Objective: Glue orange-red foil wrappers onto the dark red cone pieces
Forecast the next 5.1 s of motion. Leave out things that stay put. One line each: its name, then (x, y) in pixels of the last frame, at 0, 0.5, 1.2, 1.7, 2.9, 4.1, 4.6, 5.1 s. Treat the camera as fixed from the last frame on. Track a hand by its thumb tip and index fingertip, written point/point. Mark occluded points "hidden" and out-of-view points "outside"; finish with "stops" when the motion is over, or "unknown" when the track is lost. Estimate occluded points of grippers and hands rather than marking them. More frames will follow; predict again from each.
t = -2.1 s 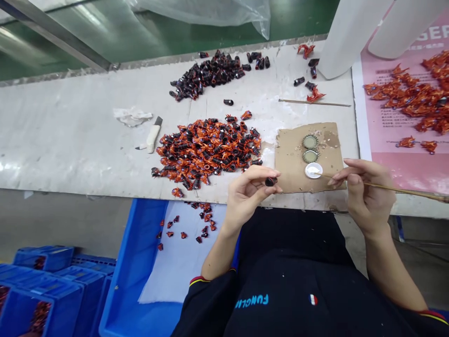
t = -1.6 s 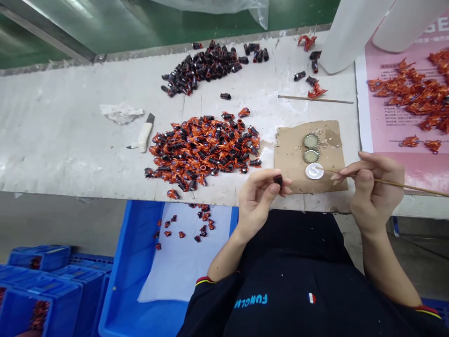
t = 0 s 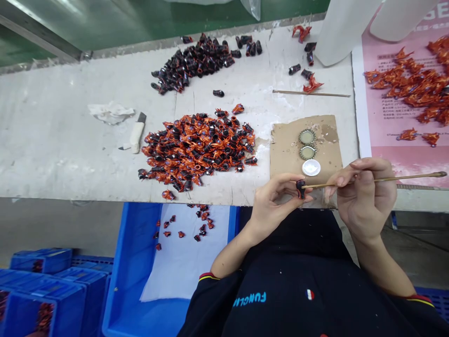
long wooden glue stick: (375, 180) (371, 182) (370, 185) (373, 186) (402, 217) (350, 220) (345, 219) (341, 219)
dark red cone piece: (300, 187) (300, 187) (299, 186) (298, 186) (301, 181) (313, 191) (312, 195) (311, 199)
orange-red foil wrapper: (431, 139) (431, 139) (431, 139) (431, 139) (360, 174) (319, 191) (318, 195) (317, 200)
left hand: (311, 200)/(305, 182) (312, 201)/(304, 182) (311, 199)/(302, 180) (312, 198)/(303, 179) (310, 188)/(306, 172) (323, 203)/(326, 184) (325, 206)/(329, 191) (329, 212)/(321, 201)
right hand: (361, 173)/(357, 168) (359, 175)/(354, 174) (356, 179)/(352, 174) (357, 180)/(351, 173) (359, 182)/(362, 152) (314, 194)/(320, 194) (311, 200)/(318, 197) (308, 198)/(312, 193)

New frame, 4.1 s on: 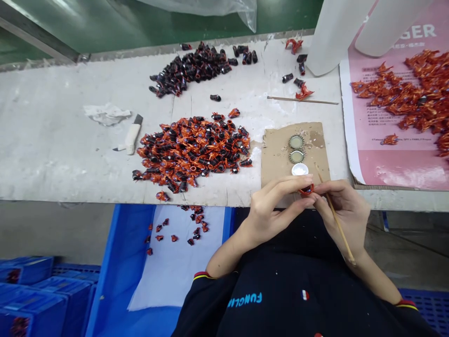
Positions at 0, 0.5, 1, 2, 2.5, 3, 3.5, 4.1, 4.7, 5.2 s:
long wooden glue stick: (336, 218) (332, 217) (328, 217) (328, 219) (320, 216) (317, 195) (323, 186) (386, 194) (365, 172) (364, 170)
dark red cone piece: (302, 191) (302, 195) (300, 198) (295, 196) (287, 192) (273, 177) (226, 161) hidden hidden hidden
dark red cone piece: (215, 98) (215, 98) (215, 98) (215, 98) (215, 98) (215, 98) (215, 98) (217, 89) (268, 182) (287, 186)
orange-red foil wrapper: (308, 191) (306, 195) (306, 199) (303, 197) (295, 195) (274, 180) (217, 156) hidden hidden hidden
left hand: (311, 202)/(313, 184) (313, 204)/(316, 190) (316, 209)/(309, 200) (308, 211)/(298, 197) (300, 208)/(297, 188) (283, 185)/(277, 170) (225, 161)/(224, 146) (220, 97)/(226, 94) (277, 194)/(275, 171) (300, 199)/(297, 178)
right hand: (304, 194)/(309, 194) (302, 200)/(307, 197) (299, 198)/(302, 193) (299, 200)/(287, 198) (293, 205)/(294, 212) (293, 190)/(293, 196) (309, 181)/(297, 176) (345, 181)/(338, 166) (330, 171)/(332, 153) (351, 164)/(345, 164)

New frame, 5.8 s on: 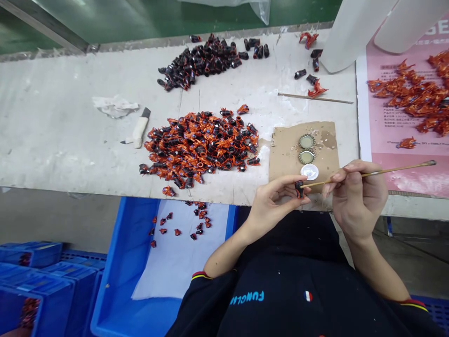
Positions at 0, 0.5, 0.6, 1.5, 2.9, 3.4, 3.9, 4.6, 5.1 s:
long wooden glue stick: (369, 174) (355, 175) (357, 174) (360, 177) (408, 188) (359, 225) (352, 219) (344, 219) (342, 222)
dark red cone piece: (299, 188) (298, 186) (299, 187) (298, 186) (302, 190) (307, 193) (312, 196) (307, 200) (309, 199)
orange-red foil wrapper: (406, 143) (406, 143) (406, 143) (406, 143) (373, 159) (320, 202) (319, 197) (314, 200) (315, 200)
left hand: (312, 202)/(309, 181) (312, 200)/(309, 181) (312, 201)/(308, 181) (311, 200)/(308, 180) (314, 203)/(314, 183) (312, 198)/(317, 185) (317, 202)/(335, 185) (322, 210)/(329, 193) (321, 206)/(332, 190)
right hand: (349, 174)/(345, 172) (342, 172)/(336, 174) (342, 172)/(336, 173) (343, 176)/(339, 177) (370, 162)/(371, 161) (315, 202)/(324, 207) (311, 197)/(320, 205) (308, 200)/(313, 207) (310, 199)/(315, 207)

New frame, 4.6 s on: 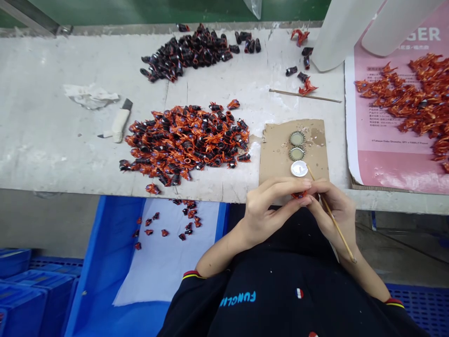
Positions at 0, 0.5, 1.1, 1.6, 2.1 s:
long wooden glue stick: (330, 213) (328, 217) (324, 211) (330, 222) (340, 233)
dark red cone piece: (296, 196) (298, 195) (296, 196) (301, 213) (301, 215)
orange-red foil wrapper: (301, 195) (302, 195) (305, 195) (311, 213) (310, 218)
left hand: (310, 206)/(316, 188) (308, 202)/(319, 185) (311, 207)/(306, 195) (315, 225)/(306, 209) (320, 233)/(308, 216)
right hand: (297, 196)/(301, 203) (299, 195)/(303, 203) (300, 200)/(295, 190) (308, 223)/(297, 206) (316, 225)/(302, 223)

